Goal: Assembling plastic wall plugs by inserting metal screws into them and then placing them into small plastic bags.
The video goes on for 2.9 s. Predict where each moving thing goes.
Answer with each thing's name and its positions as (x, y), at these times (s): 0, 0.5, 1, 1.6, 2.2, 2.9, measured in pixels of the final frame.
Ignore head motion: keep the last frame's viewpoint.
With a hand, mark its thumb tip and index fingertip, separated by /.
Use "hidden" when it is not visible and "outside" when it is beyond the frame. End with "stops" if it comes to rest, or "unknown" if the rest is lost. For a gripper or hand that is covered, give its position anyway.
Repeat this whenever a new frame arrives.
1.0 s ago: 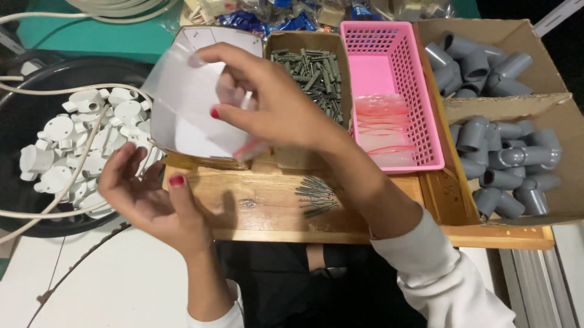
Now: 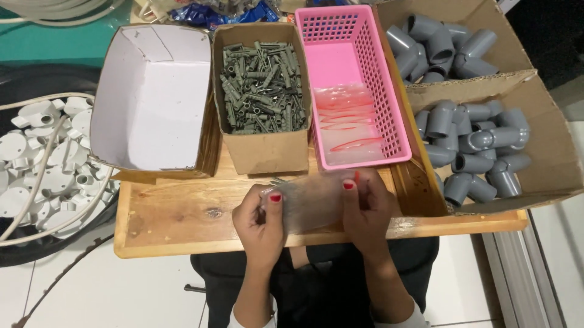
small clear zip bag with red seal: (312, 202) (312, 204) (314, 205) (314, 207) (336, 196) (303, 245)
left hand: (275, 195)/(279, 211) (267, 191)/(275, 195) (267, 192)/(251, 182) (276, 191)/(237, 163) (320, 213)/(307, 212) (223, 243)/(241, 232)
right hand: (350, 181)/(357, 203) (350, 185)/(349, 196) (353, 185)/(347, 193) (347, 186)/(341, 186) (386, 189)/(377, 185) (319, 231)/(327, 198)

